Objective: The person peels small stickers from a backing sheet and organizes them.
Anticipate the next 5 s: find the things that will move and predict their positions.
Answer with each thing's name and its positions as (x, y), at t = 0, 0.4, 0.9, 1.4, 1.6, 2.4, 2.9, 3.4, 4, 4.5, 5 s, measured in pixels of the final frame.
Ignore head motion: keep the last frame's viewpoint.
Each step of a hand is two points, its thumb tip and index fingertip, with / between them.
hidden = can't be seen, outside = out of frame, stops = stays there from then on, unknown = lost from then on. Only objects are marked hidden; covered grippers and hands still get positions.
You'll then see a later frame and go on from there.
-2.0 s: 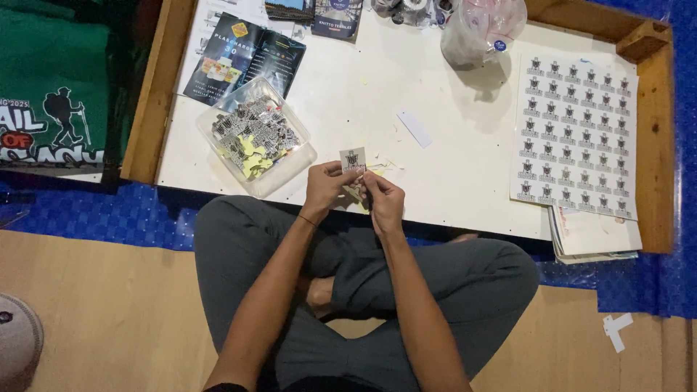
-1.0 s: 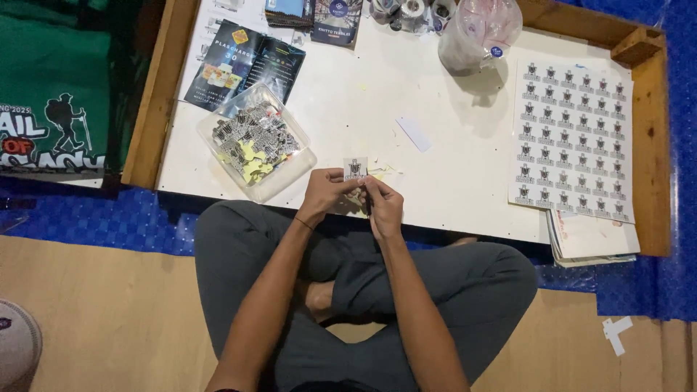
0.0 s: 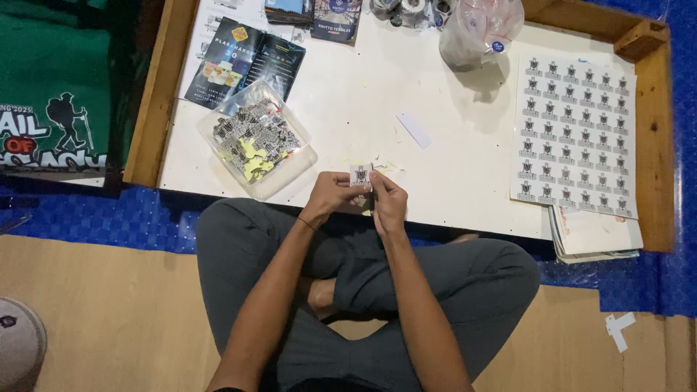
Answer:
small square logo sticker: (360, 175) (364, 179) (361, 169) (351, 167) (349, 167) (352, 167) (344, 160) stops
small black thread snips: (374, 197) (377, 189) (385, 181) (380, 183) (375, 184) (386, 181) (361, 186) stops
left hand: (367, 190)/(359, 191) (371, 191)/(355, 195) (351, 178)/(353, 176) (353, 170)/(350, 166) (351, 168)/(343, 160) (360, 171)/(353, 167) (350, 167)/(350, 174) (355, 167)/(355, 178) stops
right hand: (373, 175)/(376, 169) (379, 168)/(379, 162) (368, 177)/(371, 175) (362, 177)/(365, 187) (358, 179)/(359, 187) (369, 173)/(367, 180) (366, 174)/(351, 182) (365, 175)/(356, 178) (366, 174)/(358, 189) stops

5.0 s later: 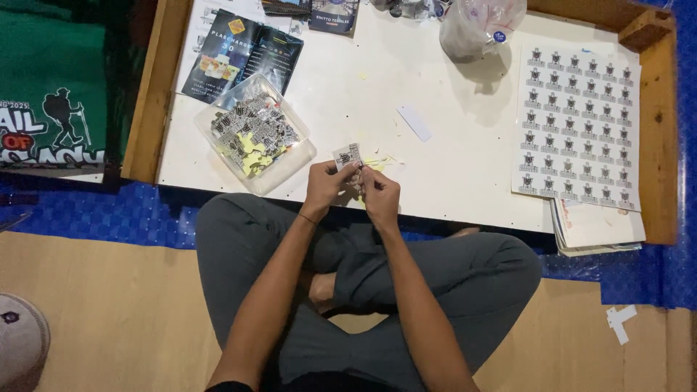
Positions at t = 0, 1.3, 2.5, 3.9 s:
left hand: (356, 164)/(352, 173) (358, 167)/(354, 175) (363, 174)/(359, 158) (356, 163)/(348, 155)
right hand: (365, 169)/(358, 184) (365, 168)/(357, 184) (367, 169)/(365, 159) (364, 169)/(357, 167)

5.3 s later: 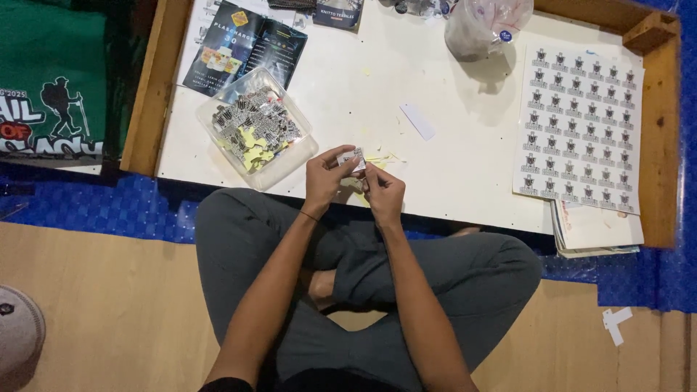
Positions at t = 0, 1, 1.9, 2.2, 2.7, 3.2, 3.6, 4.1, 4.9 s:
small black thread snips: (365, 182) (368, 184) (366, 184) (366, 185) (364, 185) (366, 185) (365, 185) (382, 180) (383, 176)
right hand: (368, 167)/(365, 162) (370, 167)/(367, 163) (368, 166)/(363, 165) (369, 166)/(363, 166) (369, 168)/(365, 160) (369, 169)/(366, 161) (368, 169)/(366, 162) (370, 166)/(377, 154) (363, 168)/(366, 175)

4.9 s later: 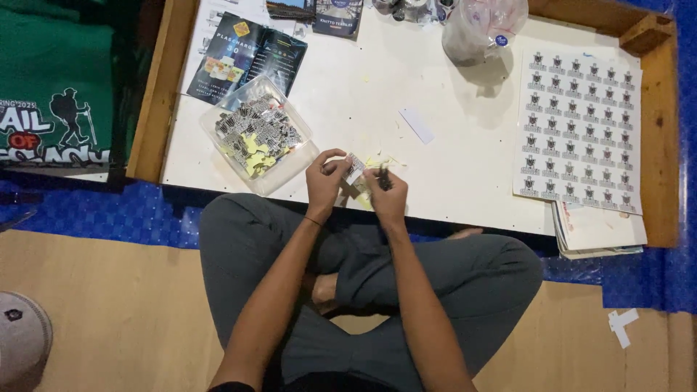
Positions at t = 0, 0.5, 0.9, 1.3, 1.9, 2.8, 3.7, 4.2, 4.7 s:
small square logo sticker: (352, 169) (362, 169) (367, 166) (367, 162) (369, 159) (359, 150) stops
small black thread snips: (383, 179) (390, 174) (394, 174) (393, 174) (398, 173) (370, 179) (362, 182) stops
left hand: (349, 162)/(345, 157) (355, 164)/(347, 160) (367, 176)/(366, 167) (363, 172)/(362, 160) (358, 168)/(356, 156) (353, 164)/(357, 163) (355, 164)/(357, 162) (354, 165)/(357, 163) (360, 167)/(362, 168)
right hand: (364, 171)/(366, 178) (373, 168)/(374, 171) (377, 165)/(377, 174) (378, 166)/(376, 175) (383, 165)/(380, 173) (381, 166)/(363, 183) (366, 168)/(355, 177) (366, 168)/(356, 185) (371, 167)/(363, 192)

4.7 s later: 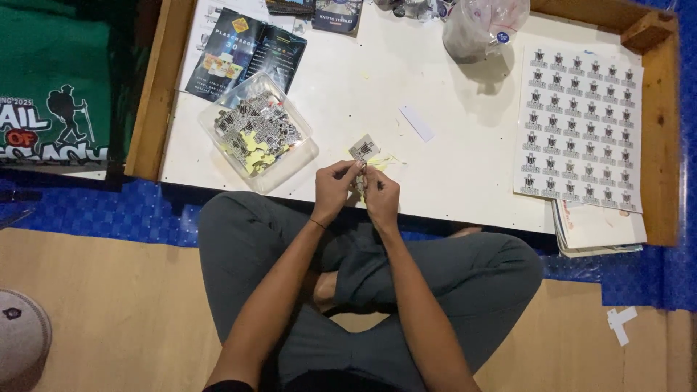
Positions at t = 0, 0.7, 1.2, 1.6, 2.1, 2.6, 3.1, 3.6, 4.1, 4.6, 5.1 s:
small square logo sticker: (365, 150) (363, 152) (364, 153) (364, 154) (357, 149) (363, 154) (363, 155) (360, 152) (361, 163) (362, 170) (358, 165)
small black thread snips: (365, 182) (367, 182) (367, 182) (367, 182) (366, 181) (376, 183) (377, 184) (379, 184) (384, 179) (382, 177) (376, 186)
left hand: (361, 165)/(363, 166) (362, 167)/(361, 173) (363, 168)/(361, 173) (362, 170)/(361, 172) (351, 164)/(354, 167) (357, 167)/(360, 166) (356, 167)/(360, 166) (355, 164)/(360, 165) (362, 167)/(361, 163) (365, 178)/(362, 168) (360, 170)/(354, 164)
right hand: (372, 165)/(364, 190) (368, 166)/(366, 193) (367, 165)/(365, 193) (368, 166)/(362, 190) (367, 168)/(359, 189) (369, 163)/(362, 187) (371, 161)/(364, 187) (371, 167)/(361, 174) (368, 173)/(369, 174) (374, 168)/(371, 175) (368, 176)/(363, 189)

